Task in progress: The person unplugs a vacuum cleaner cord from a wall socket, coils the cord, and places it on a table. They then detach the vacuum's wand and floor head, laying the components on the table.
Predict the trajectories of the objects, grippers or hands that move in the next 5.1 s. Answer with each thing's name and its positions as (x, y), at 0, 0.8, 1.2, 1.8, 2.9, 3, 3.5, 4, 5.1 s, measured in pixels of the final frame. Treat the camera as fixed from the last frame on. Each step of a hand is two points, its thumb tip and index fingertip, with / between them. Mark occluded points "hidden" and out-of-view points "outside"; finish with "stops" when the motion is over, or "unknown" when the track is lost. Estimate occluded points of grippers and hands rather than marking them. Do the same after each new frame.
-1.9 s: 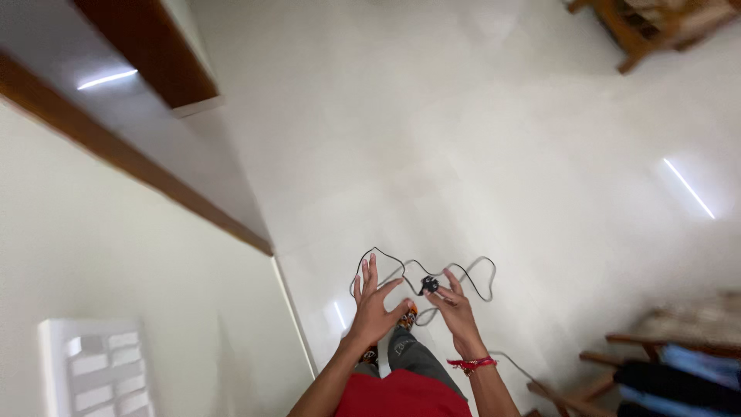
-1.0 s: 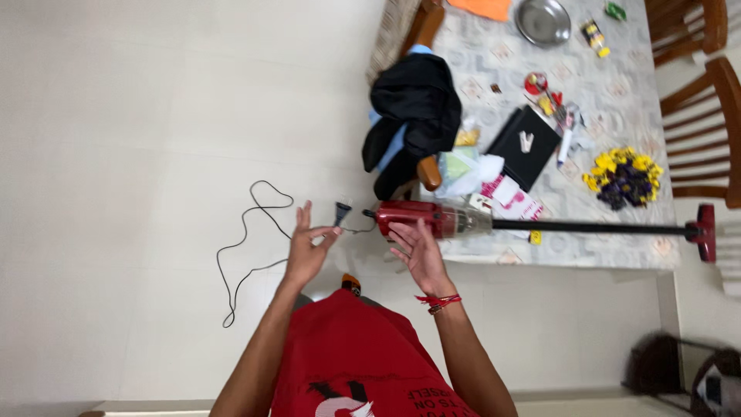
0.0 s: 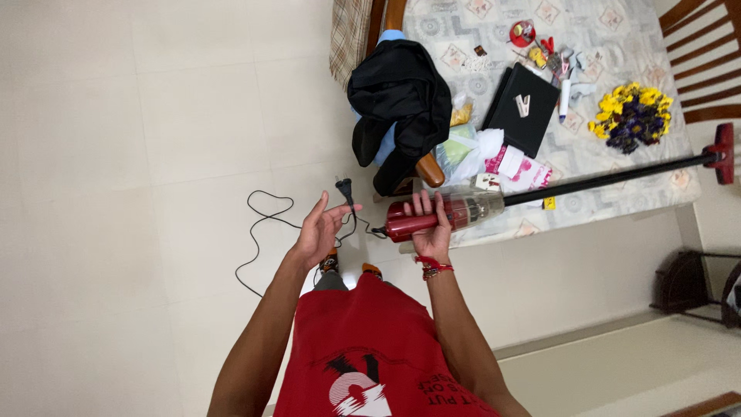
red stick vacuum cleaner: (477, 206) (500, 250) (525, 285) (514, 293) (193, 49) (183, 20) outside outside outside
black power cord with plug: (351, 206) (357, 217) (367, 267) (327, 311) (101, 169) (92, 135) outside outside outside
left hand: (321, 193)/(362, 206) (308, 184)/(369, 201) (317, 239)/(379, 247) (260, 295)/(337, 285) (13, 156)/(119, 148) (2, 119)/(109, 117) outside outside outside
right hand: (441, 203)/(437, 192) (453, 274)/(466, 245) (472, 311)/(484, 279) (446, 345)/(456, 305) (158, 134)/(159, 98) (148, 101)/(147, 65) outside outside outside

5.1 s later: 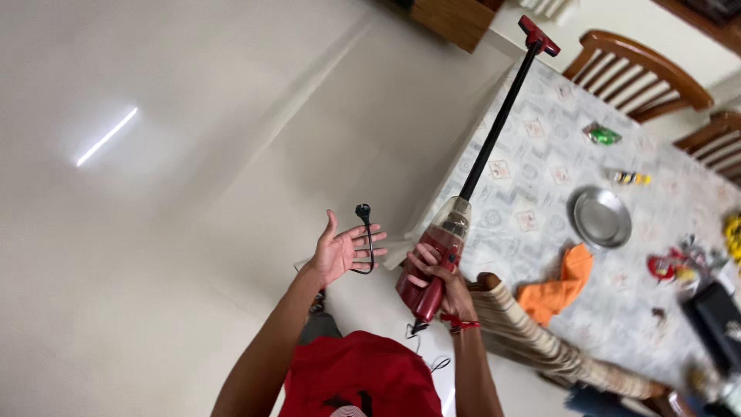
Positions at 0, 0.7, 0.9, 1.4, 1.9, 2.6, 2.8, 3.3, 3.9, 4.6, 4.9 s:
black power cord with plug: (369, 237) (385, 209) (403, 211) (439, 176) (454, 71) outside outside outside outside outside outside
left hand: (327, 211)/(378, 226) (361, 165)/(399, 202) (383, 166)/(416, 207) (420, 128)/(453, 177) (445, 20)/(473, 81) outside outside outside outside outside/(471, 20) outside/(479, 19)
right hand: (428, 268)/(427, 245) (472, 253)/(433, 251) (489, 265)/(454, 269) (498, 228)/(448, 210) (453, 137)/(404, 137) (415, 63)/(396, 71) (424, 68)/(420, 71) (482, 31)/(481, 33) (496, 41)/(477, 35) outside outside

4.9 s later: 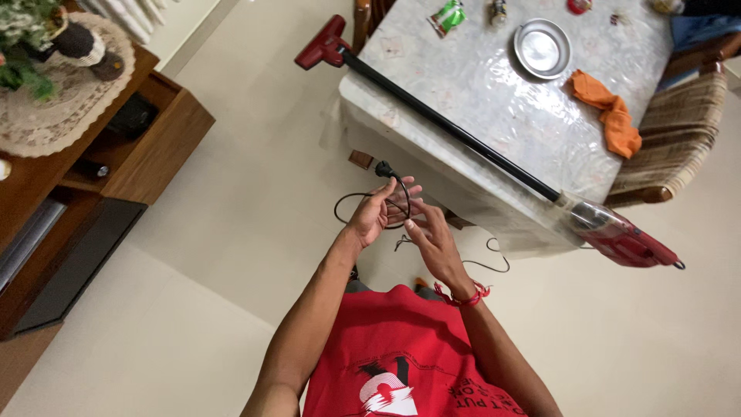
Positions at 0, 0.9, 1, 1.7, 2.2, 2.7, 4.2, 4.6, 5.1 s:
black power cord with plug: (391, 204) (473, 186) (464, 180) (513, 208) (521, 217) (534, 183) (480, 165) (504, 211) (520, 192)
left hand: (389, 179)/(410, 179) (470, 132)/(528, 143) (466, 130)/(525, 136) (526, 152)/(548, 195) (525, 174)/(544, 225) (528, 149)/(553, 169) (514, 137)/(540, 132) (535, 178)/(540, 210) (530, 163)/(533, 178)
right hand: (409, 224)/(410, 203) (491, 244)/(476, 254) (492, 253)/(486, 257) (575, 195)/(566, 197) (567, 180)/(564, 179) (531, 206)/(540, 193) (525, 210)/(517, 213) (548, 196)/(542, 196) (536, 217)/(538, 204)

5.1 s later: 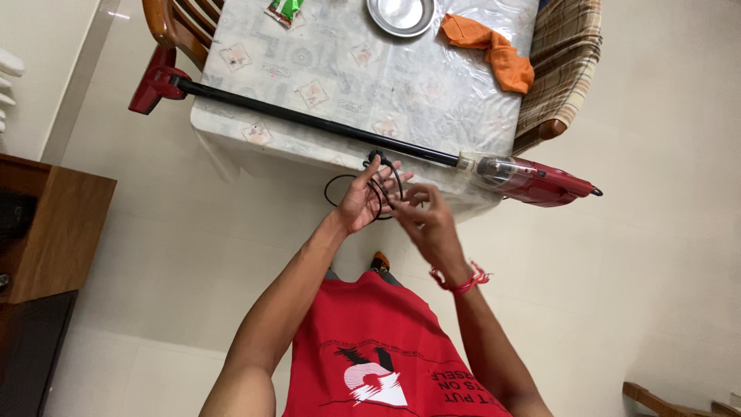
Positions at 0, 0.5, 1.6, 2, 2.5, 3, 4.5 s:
black power cord with plug: (375, 190) (373, 187) (371, 214) (380, 209) (381, 187) (334, 142) (377, 191)
left hand: (372, 158)/(399, 163) (369, 148)/(401, 138) (371, 176)/(407, 199) (378, 173)/(407, 185) (385, 172)/(408, 141) (323, 127)/(361, 81) (384, 165)/(402, 154)
right hand: (392, 215)/(390, 201) (461, 202)/(427, 181) (434, 192)/(429, 198) (411, 202)/(412, 192) (483, 199)/(441, 172) (426, 204)/(404, 231) (392, 212)/(394, 190)

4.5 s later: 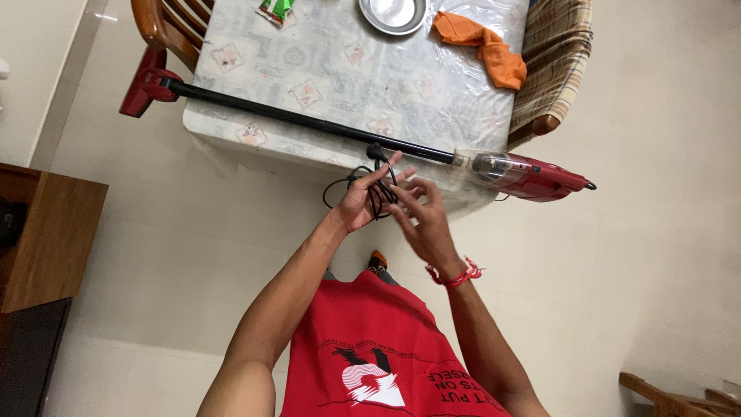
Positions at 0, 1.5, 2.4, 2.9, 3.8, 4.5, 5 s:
black power cord with plug: (375, 190) (298, 152) (350, 220) (377, 198) (395, 212) (373, 218) (404, 245)
left hand: (381, 164)/(399, 153) (272, 124)/(311, 89) (363, 209)/(383, 197) (387, 184)/(392, 152) (420, 227)/(398, 162) (394, 235)/(402, 177) (413, 277)/(441, 243)
right hand: (391, 210)/(392, 188) (388, 225)/(385, 229) (390, 194)/(391, 188) (366, 249)/(383, 215) (440, 243)/(420, 265) (450, 213)/(447, 223) (437, 196)/(435, 207)

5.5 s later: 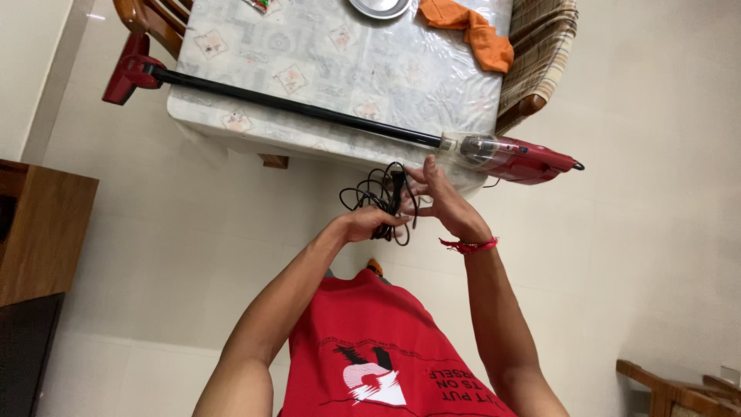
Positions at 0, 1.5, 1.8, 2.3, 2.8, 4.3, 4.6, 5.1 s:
black power cord with plug: (387, 203) (324, 155) (322, 155) (395, 215) (394, 201) (319, 147) (358, 193) (388, 202)
left hand: (406, 218)/(414, 215) (329, 154)/(330, 98) (336, 156)/(337, 108) (390, 250)/(429, 236) (415, 217)/(416, 212) (322, 145)/(342, 101) (368, 200)/(397, 173) (407, 202)/(418, 186)
right hand: (435, 161)/(410, 172) (414, 212)/(401, 214) (419, 201)/(415, 212) (425, 180)/(418, 196) (448, 158)/(408, 179) (417, 219)/(415, 227) (438, 187)/(434, 197) (455, 169)/(421, 187)

